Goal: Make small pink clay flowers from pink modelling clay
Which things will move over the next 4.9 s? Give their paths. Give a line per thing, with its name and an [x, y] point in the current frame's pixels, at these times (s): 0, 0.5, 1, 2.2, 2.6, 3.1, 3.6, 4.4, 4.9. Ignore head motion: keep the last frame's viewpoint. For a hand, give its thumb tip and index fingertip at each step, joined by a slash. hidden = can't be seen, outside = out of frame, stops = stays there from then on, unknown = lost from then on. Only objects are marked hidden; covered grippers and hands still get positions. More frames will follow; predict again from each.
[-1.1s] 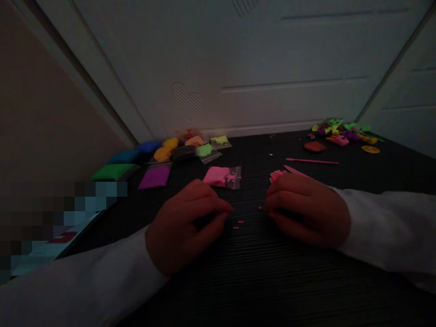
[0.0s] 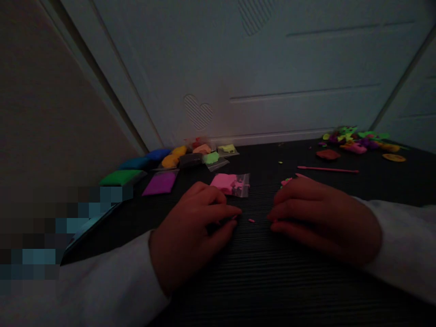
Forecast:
left hand: [233, 224]/[243, 215] [231, 216]/[240, 217] [229, 214]/[240, 205] [236, 229]/[242, 222] [238, 236]/[241, 233] [245, 241]/[249, 236] [242, 241]/[244, 237] [243, 241]/[247, 237] [244, 240]/[240, 234]
right hand: [278, 229]/[269, 224] [270, 243]/[264, 237] [274, 239]/[263, 229] [279, 211]/[268, 210] [276, 214]/[264, 213] [256, 226]/[246, 222] [287, 201]/[278, 197] [294, 204]/[283, 190] [293, 217]/[295, 206]

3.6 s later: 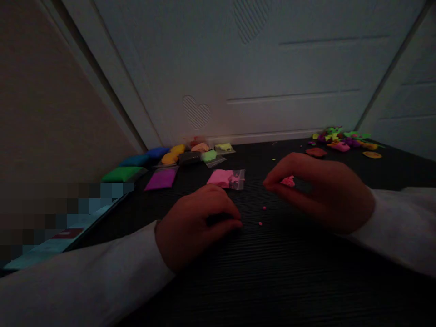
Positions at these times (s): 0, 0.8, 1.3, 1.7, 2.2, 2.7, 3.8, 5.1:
left hand: [238, 226]/[240, 222] [239, 225]/[242, 222] [240, 224]/[237, 220] [233, 217]/[246, 202] [234, 220]/[242, 213] [238, 223]/[238, 218] [240, 227]/[246, 224] [229, 205]/[235, 201]
right hand: [275, 190]/[268, 187] [281, 192]/[273, 180] [280, 202]/[282, 194] [287, 201]/[269, 197] [282, 212]/[273, 211] [281, 223]/[283, 223] [279, 232]/[272, 230] [274, 208]/[268, 206]

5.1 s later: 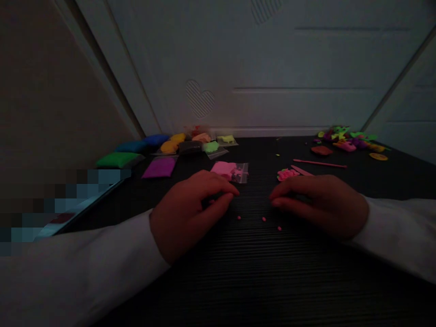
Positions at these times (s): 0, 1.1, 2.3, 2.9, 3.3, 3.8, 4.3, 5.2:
left hand: [232, 199]/[238, 195] [217, 199]/[231, 192] [216, 191]/[229, 183] [219, 194]/[229, 191] [227, 203]/[240, 204] [235, 219]/[243, 222] [234, 216]/[243, 216] [234, 215]/[242, 217]
right hand: [278, 205]/[272, 202] [279, 201]/[266, 200] [274, 206]/[270, 206] [274, 210]/[267, 206] [284, 201]/[274, 199] [274, 209]/[272, 208] [285, 212]/[268, 210] [297, 201]/[278, 202]

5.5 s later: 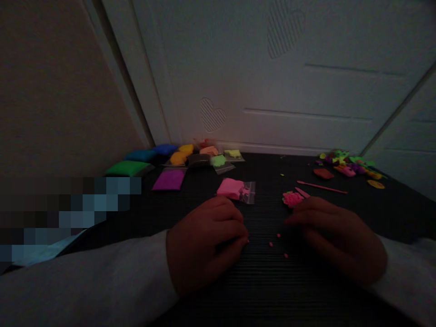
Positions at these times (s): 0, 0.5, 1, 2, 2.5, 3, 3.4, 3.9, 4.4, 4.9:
left hand: [244, 237]/[253, 240] [245, 237]/[252, 239] [240, 229]/[248, 232] [242, 231]/[248, 234] [239, 237]/[249, 237] [239, 235]/[251, 236] [239, 233]/[251, 234] [239, 232]/[251, 234] [240, 233]/[250, 235] [251, 248]/[267, 238]
right hand: [306, 228]/[286, 225] [308, 227]/[290, 225] [318, 262]/[288, 259] [318, 265]/[283, 253] [308, 244]/[283, 235] [302, 244]/[279, 234] [296, 255]/[271, 243] [293, 260]/[274, 248] [293, 268]/[270, 250] [301, 243]/[280, 234]

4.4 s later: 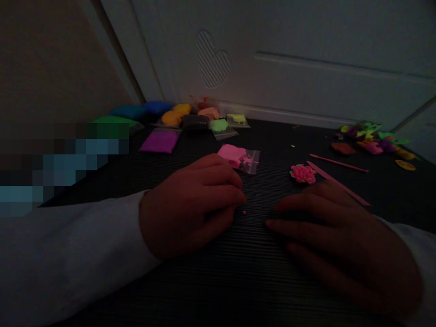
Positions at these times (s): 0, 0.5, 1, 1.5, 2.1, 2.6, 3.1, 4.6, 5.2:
left hand: [234, 205]/[247, 208] [246, 222]/[265, 213] [261, 259]/[272, 219] [260, 272]/[275, 229] [260, 258]/[270, 224] [258, 260]/[272, 219] [259, 257]/[269, 218] [232, 206]/[247, 209] [236, 207]/[248, 211]
right hand: [292, 246]/[268, 226] [306, 222]/[282, 210] [313, 220]/[288, 211] [314, 223]/[289, 216] [315, 220]/[291, 216] [316, 223]/[293, 221] [314, 217]/[289, 210] [300, 235]/[277, 223] [292, 234]/[282, 231]

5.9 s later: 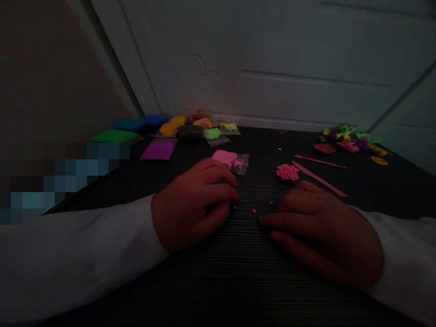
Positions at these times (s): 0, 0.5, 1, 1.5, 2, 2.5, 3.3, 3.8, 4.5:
right hand: [276, 236]/[260, 227] [288, 235]/[264, 229] [286, 244]/[261, 233] [287, 247]/[262, 236] [286, 249]/[263, 238] [292, 235]/[265, 229] [289, 239]/[263, 233] [287, 240]/[265, 234] [287, 237]/[259, 230]

